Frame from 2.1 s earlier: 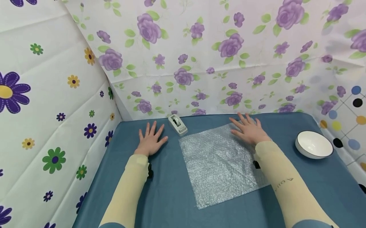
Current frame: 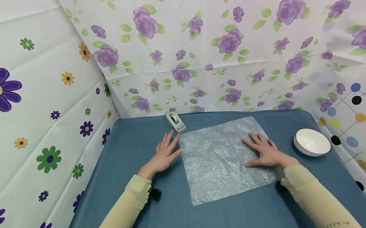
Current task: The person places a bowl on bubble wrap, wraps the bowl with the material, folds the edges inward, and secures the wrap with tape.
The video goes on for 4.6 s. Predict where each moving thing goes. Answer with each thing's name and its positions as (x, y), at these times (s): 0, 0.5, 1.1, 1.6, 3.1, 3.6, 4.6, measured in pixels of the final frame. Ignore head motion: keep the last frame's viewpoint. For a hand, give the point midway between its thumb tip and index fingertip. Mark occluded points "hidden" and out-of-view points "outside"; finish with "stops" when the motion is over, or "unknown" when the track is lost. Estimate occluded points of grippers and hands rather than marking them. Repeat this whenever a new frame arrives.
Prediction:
right hand: (241, 150) (240, 153) (241, 156) (242, 156) (242, 156) (247, 155) (270, 141)

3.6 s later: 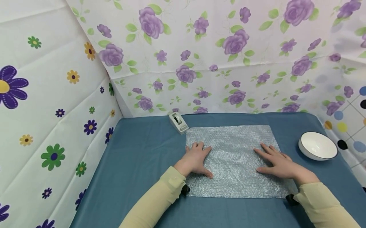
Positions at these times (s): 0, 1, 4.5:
right hand: (251, 158) (275, 144) unknown

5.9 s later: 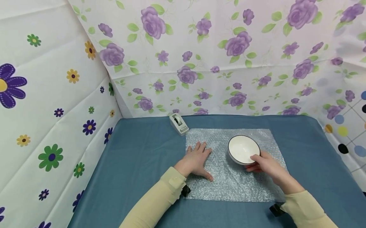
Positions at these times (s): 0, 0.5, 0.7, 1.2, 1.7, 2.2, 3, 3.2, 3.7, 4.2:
white bowl with dark rim: (244, 150) (235, 151) stops
right hand: (247, 152) (239, 153) (238, 153) (240, 154) (239, 154) (239, 154) (239, 153) (243, 150) (256, 165) (277, 187)

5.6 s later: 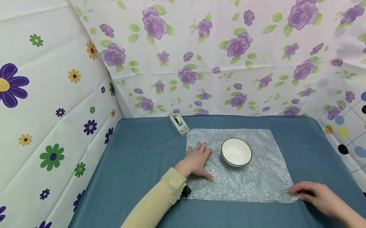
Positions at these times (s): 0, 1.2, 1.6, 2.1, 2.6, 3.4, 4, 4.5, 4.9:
right hand: (288, 192) (282, 179) (280, 177) (280, 175) (282, 173) (268, 155) (257, 146) (250, 141) (247, 140)

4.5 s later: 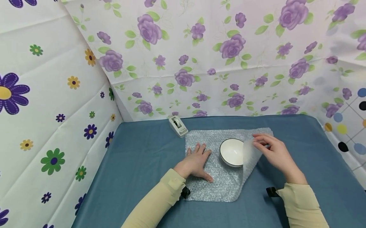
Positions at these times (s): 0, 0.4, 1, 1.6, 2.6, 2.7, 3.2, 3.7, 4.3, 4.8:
right hand: (248, 141) (245, 140) (241, 142) (245, 142) (238, 148) (238, 149) (236, 149) stops

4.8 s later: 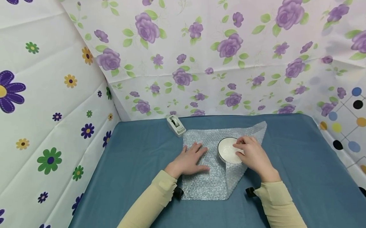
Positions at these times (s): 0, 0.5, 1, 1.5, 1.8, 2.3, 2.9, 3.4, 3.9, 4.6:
left hand: (206, 156) (215, 152) (222, 158) (223, 160) stops
right hand: (231, 148) (231, 148) (231, 148) (232, 147) (231, 147) (232, 146) (234, 143) (235, 141) (239, 138) (259, 128)

